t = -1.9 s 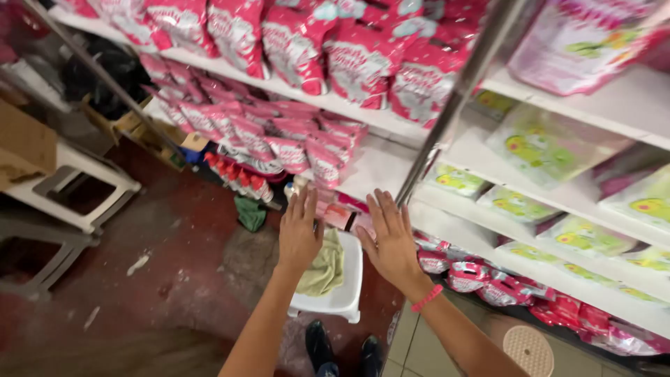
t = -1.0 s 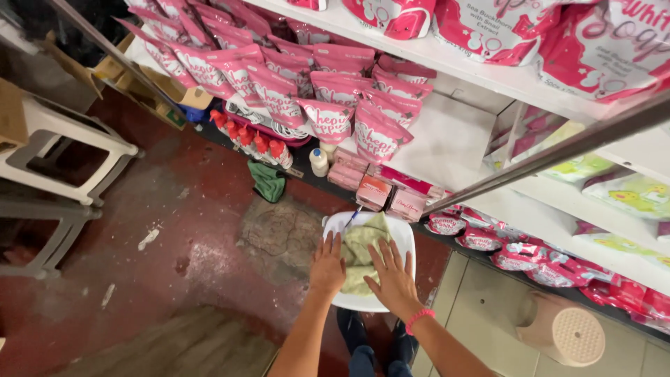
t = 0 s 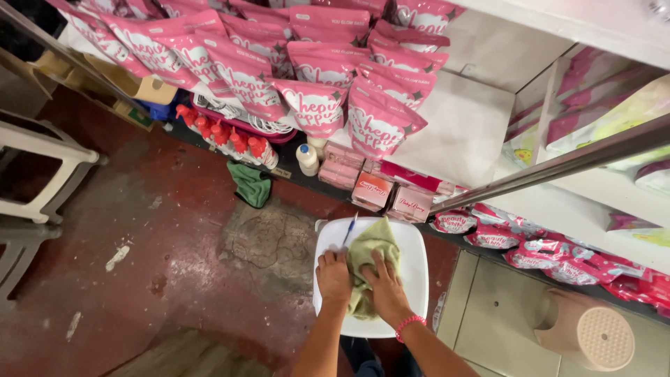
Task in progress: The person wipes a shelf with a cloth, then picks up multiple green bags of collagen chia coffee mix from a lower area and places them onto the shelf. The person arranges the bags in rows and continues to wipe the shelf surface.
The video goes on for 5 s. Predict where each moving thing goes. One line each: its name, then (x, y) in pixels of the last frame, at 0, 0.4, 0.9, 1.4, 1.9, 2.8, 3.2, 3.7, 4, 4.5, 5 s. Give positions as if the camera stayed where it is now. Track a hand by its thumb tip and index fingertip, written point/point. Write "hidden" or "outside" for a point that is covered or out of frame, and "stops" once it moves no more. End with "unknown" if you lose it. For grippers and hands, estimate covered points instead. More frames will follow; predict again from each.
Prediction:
light green cloth: (372, 262) (384, 293) (406, 290) (440, 309) (467, 295) (658, 295) hidden hidden hidden hidden hidden
blue pen: (349, 231) (368, 264) (351, 276) (388, 295) (458, 263) outside hidden hidden hidden hidden hidden
left hand: (344, 267)/(342, 256) (354, 287)/(348, 277) (351, 280)/(342, 288) (385, 305)/(373, 295) (436, 283)/(429, 276) outside/(654, 214) unknown
right hand: (371, 293)/(361, 269) (390, 296)/(390, 281) (426, 288)/(442, 269) (463, 315)/(471, 298) (488, 304)/(513, 287) (669, 324)/outside unknown

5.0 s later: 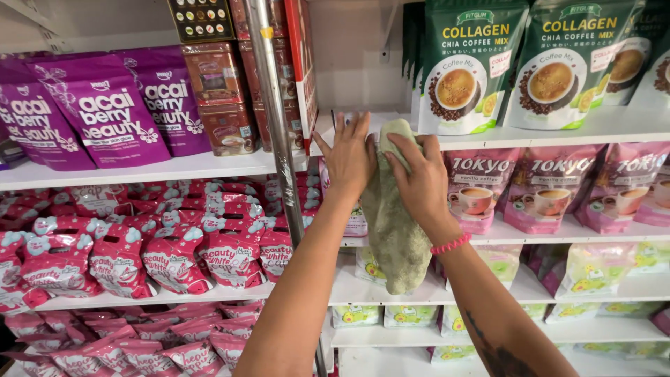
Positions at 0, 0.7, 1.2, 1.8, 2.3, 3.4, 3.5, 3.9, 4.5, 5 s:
light green cloth: (396, 215) outside outside outside outside outside (385, 364) (425, 350) (510, 293) (464, 213)
left hand: (369, 139)/(365, 113) (321, 352)/(314, 339) outside outside outside (378, 362)/(383, 360) (375, 345)/(383, 343) (389, 316)/(383, 308) (468, 278)/(461, 272) (450, 246)/(427, 221)
right hand: (390, 156)/(393, 135) (336, 350)/(339, 322) (346, 372)/(353, 371) (395, 376)/(398, 365) outside/(422, 373) outside/(402, 343) outside/(411, 345) (439, 349)/(438, 332) (512, 288)/(514, 260) (466, 237)/(464, 205)

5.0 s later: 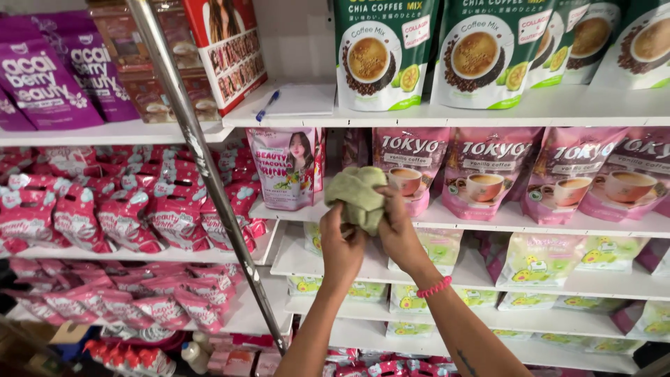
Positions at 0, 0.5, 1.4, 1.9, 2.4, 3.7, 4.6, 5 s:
green collagen coffee bag: (484, 50) (484, 50) (511, 27) (514, 27) (386, 27) (420, 25) (307, 286) outside
green collagen coffee bag: (380, 52) (380, 52) (380, 52) (380, 52) hidden (345, 5) hidden hidden
left hand: (362, 228)/(342, 201) (337, 202)/(333, 192) (480, 89)/(451, 60) (464, 84)/(410, 63) (360, 78)/(336, 66) (385, 74)/(359, 57) (295, 320)/(267, 305) outside
right hand: (378, 220)/(375, 188) (355, 201)/(357, 164) (507, 81)/(571, 32) (527, 95)/(540, 66) (417, 82)/(430, 53) (425, 93)/(464, 39) (333, 316)/(336, 277) outside/(313, 374)

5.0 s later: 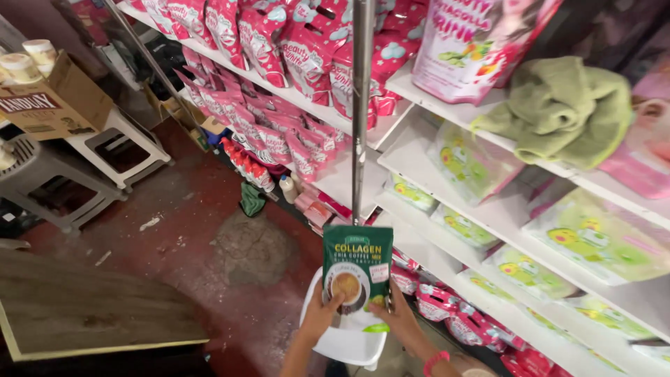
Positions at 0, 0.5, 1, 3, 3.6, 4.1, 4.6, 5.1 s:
green collagen coffee bag: (356, 278) (347, 295) (353, 300) hidden hidden hidden hidden hidden
left hand: (343, 295)/(334, 275) (339, 311)/(331, 300) (343, 313)/(338, 305) unknown
right hand: (370, 306)/(386, 276) (357, 324)/(373, 308) (365, 333)/(381, 316) (475, 296)/(507, 274) unknown

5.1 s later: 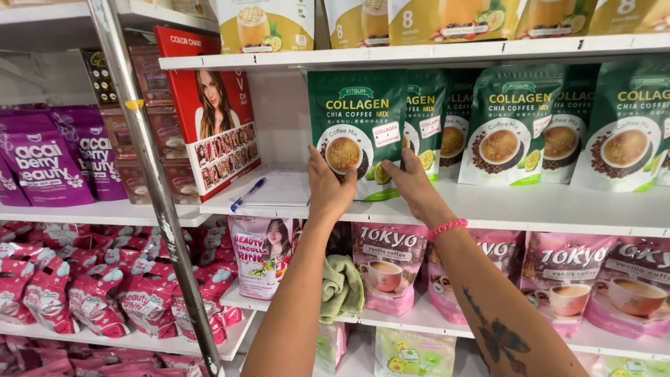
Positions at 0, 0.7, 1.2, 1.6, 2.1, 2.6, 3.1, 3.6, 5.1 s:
green collagen coffee bag: (357, 134) (393, 131) (387, 137) (406, 153) (298, 351) outside outside outside outside
green collagen coffee bag: (343, 136) (332, 116) (299, 187) (271, 246) (234, 324) outside outside outside outside
left hand: (354, 170)/(306, 147) (373, 164)/(318, 145) (377, 178)/(343, 148) (382, 207)/(348, 160) outside/(229, 360) outside outside outside outside
right hand: (384, 161)/(386, 148) (435, 153)/(428, 154) (408, 155)/(433, 138) (407, 201)/(431, 168) outside/(331, 347) outside outside outside outside

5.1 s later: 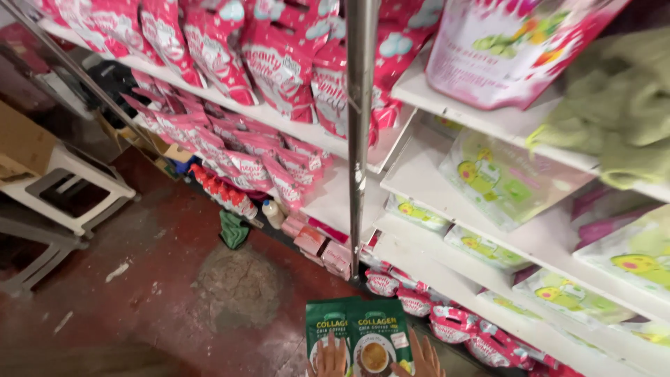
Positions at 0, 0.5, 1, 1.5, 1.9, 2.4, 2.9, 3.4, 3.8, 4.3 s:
green collagen coffee bag: (379, 337) hidden hidden hidden hidden hidden (372, 349) (372, 349) hidden hidden
green collagen coffee bag: (328, 333) hidden hidden hidden hidden hidden outside hidden hidden hidden
green collagen coffee bag: hidden outside outside outside outside outside (406, 106) (331, 366) (332, 363) (329, 368)
green collagen coffee bag: hidden hidden hidden hidden hidden hidden outside (413, 358) (388, 363) (384, 366)
left hand: (358, 363)/(342, 336) (465, 283)/(429, 236) unknown
right hand: (391, 365)/(414, 329) (471, 296)/(520, 250) unknown

